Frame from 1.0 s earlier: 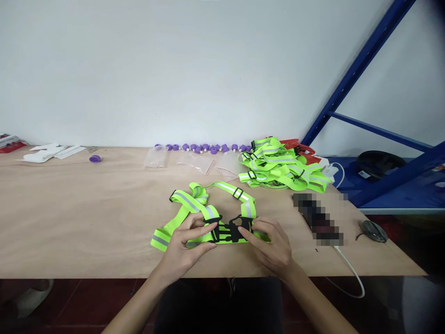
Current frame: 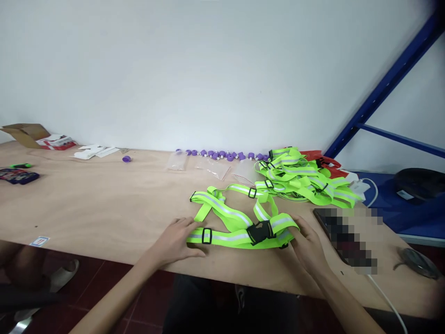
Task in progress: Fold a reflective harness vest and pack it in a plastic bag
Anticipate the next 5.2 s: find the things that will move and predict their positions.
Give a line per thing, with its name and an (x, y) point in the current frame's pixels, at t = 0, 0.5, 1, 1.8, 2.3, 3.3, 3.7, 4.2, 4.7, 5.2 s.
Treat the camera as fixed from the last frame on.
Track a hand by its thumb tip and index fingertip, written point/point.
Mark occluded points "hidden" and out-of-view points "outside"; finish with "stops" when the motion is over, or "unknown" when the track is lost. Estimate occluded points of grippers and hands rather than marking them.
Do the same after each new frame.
neon yellow reflective harness vest: (238, 223) (234, 217) (235, 234) (233, 237) (235, 229) (230, 231) (234, 232) (236, 232) (231, 229) (232, 225)
left hand: (204, 250)/(206, 224) (187, 238)/(189, 228) (213, 271)/(224, 251) (246, 305)/(254, 260) (251, 310)/(253, 259) (186, 269)/(197, 247) (205, 257)/(208, 237) (253, 270)/(258, 262) (229, 292)/(244, 293) (227, 279)/(236, 263)
right hand: (285, 222)/(280, 214) (281, 237)/(276, 215) (263, 202)/(264, 200) (246, 189)/(244, 181) (232, 173)/(232, 171) (272, 257)/(265, 247) (242, 285)/(232, 265) (296, 264)/(303, 269) (212, 263)/(221, 260) (242, 286)/(237, 262)

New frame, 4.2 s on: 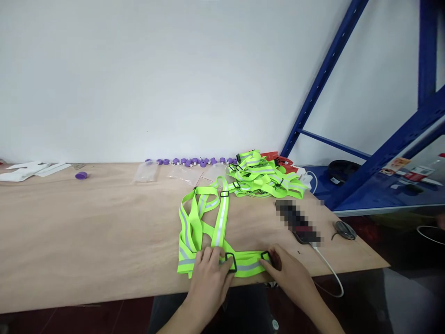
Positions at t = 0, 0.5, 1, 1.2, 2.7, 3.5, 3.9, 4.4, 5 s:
neon yellow reflective harness vest: (210, 237) (203, 234) (206, 230) (208, 240) (211, 237) (217, 234) (217, 236) (216, 230) (218, 222)
left hand: (228, 271)/(232, 261) (203, 299)/(216, 296) (203, 287)/(211, 268) (201, 290)/(213, 280) (209, 284)/(208, 259) (211, 256)/(213, 238) (208, 263)/(213, 239) (210, 256)/(213, 230) (210, 216)/(214, 208)
right hand: (264, 254)/(270, 258) (186, 275)/(196, 269) (218, 291)/(212, 266) (226, 289)/(213, 280) (222, 294)/(216, 263) (227, 238)/(225, 235) (229, 263)/(222, 245) (233, 237)/(229, 234) (223, 213)/(222, 201)

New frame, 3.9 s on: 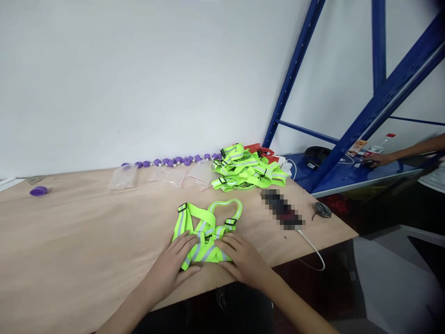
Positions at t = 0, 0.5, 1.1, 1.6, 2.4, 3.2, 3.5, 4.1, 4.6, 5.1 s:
neon yellow reflective harness vest: (206, 236) (204, 230) (206, 221) (207, 225) (208, 213) (234, 224) (251, 227) (246, 235) (225, 232) (223, 234)
clear zip plastic bag: (124, 178) (124, 178) (124, 178) (124, 178) (124, 178) (121, 181) (126, 201) (142, 216) (174, 235) (179, 237)
left hand: (199, 265)/(202, 240) (200, 259)/(201, 232) (197, 217)/(200, 208) (206, 213)/(208, 217) (207, 214)/(200, 198) (147, 187)/(139, 179) (133, 221)/(127, 210) (161, 224)/(157, 188) (212, 253)/(210, 206) (207, 254)/(212, 211)
right hand: (220, 261)/(212, 245) (223, 234)/(218, 232) (211, 211)/(209, 199) (206, 236)/(203, 210) (208, 209)/(213, 197) (233, 214)/(236, 209) (246, 219)/(250, 213) (244, 221)/(244, 216) (224, 222)/(226, 210) (223, 223)/(224, 213)

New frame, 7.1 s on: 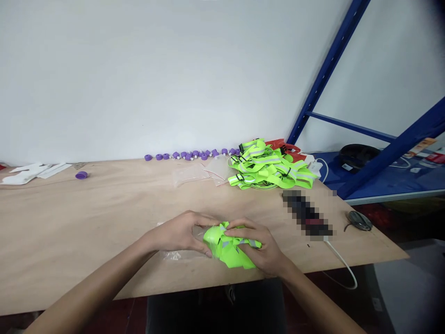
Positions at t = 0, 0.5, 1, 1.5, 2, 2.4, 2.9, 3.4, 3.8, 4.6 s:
neon yellow reflective harness vest: (231, 245) (229, 248) (229, 253) (228, 266) (229, 250) (228, 258) (236, 234) (237, 240) stops
clear zip plastic bag: (188, 241) (193, 240) (192, 240) (201, 242) (196, 243) (187, 249) (200, 199) (218, 196) (203, 222) (209, 208)
left hand: (220, 253)/(231, 226) (218, 254)/(229, 216) (212, 255)/(221, 228) (215, 247)/(232, 224) (219, 250)/(222, 228) (224, 229)/(233, 231) (206, 251)/(205, 250) (247, 227)/(239, 218) (246, 241)/(238, 233) (251, 234)/(241, 223)
right hand: (241, 241)/(224, 236) (241, 257)/(219, 256) (237, 258)/(228, 230) (232, 278)/(220, 275) (240, 247)/(223, 234) (228, 246)/(217, 238) (241, 221)/(237, 222) (245, 233)/(240, 225) (249, 234)/(247, 225) (249, 228)/(239, 224)

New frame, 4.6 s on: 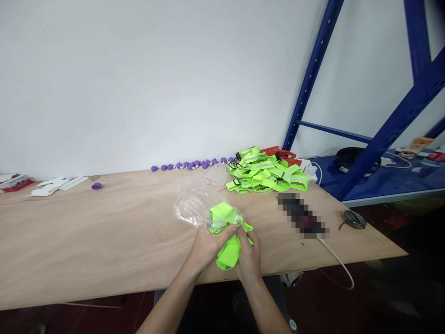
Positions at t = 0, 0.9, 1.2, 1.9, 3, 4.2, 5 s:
neon yellow reflective harness vest: (228, 233) (225, 219) (231, 217) (233, 217) (234, 210) (228, 203) (223, 192)
clear zip plastic bag: (204, 206) (204, 188) (210, 191) (219, 192) stops
left hand: (238, 224)/(232, 218) (220, 206)/(219, 207) (235, 223)/(230, 217) (224, 223)/(228, 222) (245, 220)/(233, 209) (229, 203)/(223, 196) (236, 211)/(224, 199)
right hand: (238, 222)/(232, 221) (229, 228)/(229, 217) (238, 217)/(237, 214) (239, 218)/(239, 215) (244, 220)/(243, 219) (232, 225)/(239, 213) (233, 221)/(238, 214)

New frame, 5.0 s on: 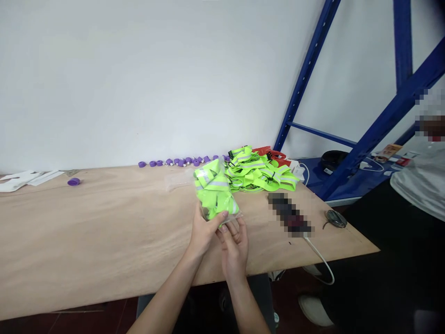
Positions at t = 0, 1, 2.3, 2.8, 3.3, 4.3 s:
neon yellow reflective harness vest: (215, 191) (194, 202) (208, 231) (199, 219) (199, 222) (139, 173)
clear zip plastic bag: (215, 191) (195, 204) (208, 230) (199, 217) (198, 221) (139, 171)
left hand: (228, 211)/(216, 198) (204, 220)/(201, 215) (201, 198)/(200, 210) (187, 192)/(188, 198) (189, 194)/(188, 198) (133, 169)/(131, 172)
right hand: (225, 221)/(229, 213) (219, 256)/(214, 226) (218, 198)/(219, 204) (213, 191)/(214, 193) (209, 196)/(210, 201) (238, 147)/(241, 144)

